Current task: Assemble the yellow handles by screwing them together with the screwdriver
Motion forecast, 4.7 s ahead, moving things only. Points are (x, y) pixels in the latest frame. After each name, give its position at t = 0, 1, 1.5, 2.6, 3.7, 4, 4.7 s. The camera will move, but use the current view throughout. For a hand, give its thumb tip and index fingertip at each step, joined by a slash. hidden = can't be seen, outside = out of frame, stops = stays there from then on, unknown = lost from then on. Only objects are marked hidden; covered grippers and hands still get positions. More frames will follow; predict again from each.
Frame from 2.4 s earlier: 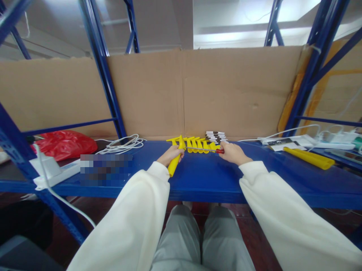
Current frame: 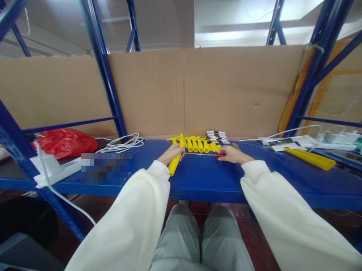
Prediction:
yellow T-shaped scraper handle: (177, 156) (206, 158) (204, 159) (184, 152) (183, 154) stops
red-handled screwdriver: (215, 156) (212, 159) (212, 159) (213, 158) (217, 143) stops
left hand: (183, 153)/(184, 152) (212, 156)/(213, 155) (210, 155)/(210, 153) (190, 142)/(185, 135) (187, 145)/(185, 139) stops
right hand: (219, 157)/(218, 157) (217, 148)/(214, 149) (233, 148)/(230, 148) (216, 161)/(219, 160) (223, 147)/(222, 146) stops

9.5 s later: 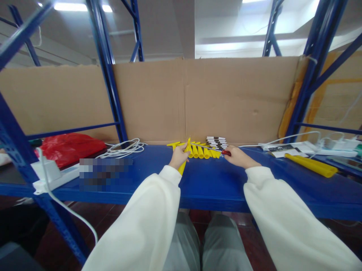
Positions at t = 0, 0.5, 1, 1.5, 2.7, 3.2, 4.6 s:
yellow T-shaped scraper handle: (185, 158) (185, 158) (185, 159) (185, 158) (185, 159) (185, 159) (194, 161)
red-handled screwdriver: (219, 151) (218, 153) (219, 152) (219, 153) (219, 154) (220, 158) (219, 165)
left hand: (190, 152)/(190, 142) (191, 152)/(190, 142) (190, 152)/(189, 142) (190, 153)/(189, 142) (191, 154)/(191, 144) (189, 152)/(188, 142) (202, 156)/(205, 146)
right hand: (225, 154)/(224, 156) (223, 156)/(224, 159) (225, 155)/(226, 157) (223, 157)/(225, 157) (224, 158)/(224, 158) (228, 162)/(226, 160) (210, 150)/(211, 153)

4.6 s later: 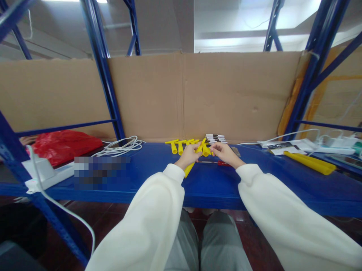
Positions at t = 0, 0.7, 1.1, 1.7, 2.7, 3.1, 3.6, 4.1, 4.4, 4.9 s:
yellow T-shaped scraper handle: (193, 159) (194, 158) (208, 153) (215, 151) (198, 157) (197, 157) (191, 152) stops
small yellow clamp plate: hidden hidden hidden hidden hidden (212, 150) (203, 158) stops
thin metal scraper blade: hidden hidden hidden hidden (216, 145) (221, 144) (239, 150) (238, 151) (238, 151) hidden
left hand: (201, 153)/(204, 143) (203, 151)/(202, 141) (215, 145)/(220, 143) (219, 146)/(226, 146) (207, 149)/(211, 147) (205, 149)/(209, 146) (195, 142)/(198, 140) stops
right hand: (209, 147)/(211, 150) (227, 150)/(226, 152) (221, 142)/(220, 145) (229, 148)/(227, 146) (219, 150)/(222, 148) (226, 146)/(228, 145) (239, 150)/(240, 149) (236, 148)/(236, 150) (237, 149)/(236, 150) (229, 146)/(228, 145)

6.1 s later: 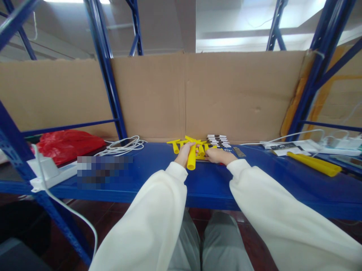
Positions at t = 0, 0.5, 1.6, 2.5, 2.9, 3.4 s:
yellow T-shaped scraper handle: (192, 153) (192, 153) (191, 152) (202, 159) (202, 155) (213, 141)
small yellow clamp plate: (203, 158) (203, 155) (218, 149) hidden hidden hidden
left hand: (195, 143)/(196, 141) (195, 143)/(196, 141) (193, 142)/(192, 139) (208, 158)/(210, 143) (209, 159)/(211, 144) (209, 155)/(209, 143)
right hand: (206, 159)/(207, 158) (207, 156)/(206, 158) (217, 149)/(218, 148) (200, 147)/(200, 144) (208, 146)/(204, 143) (218, 134)/(217, 134)

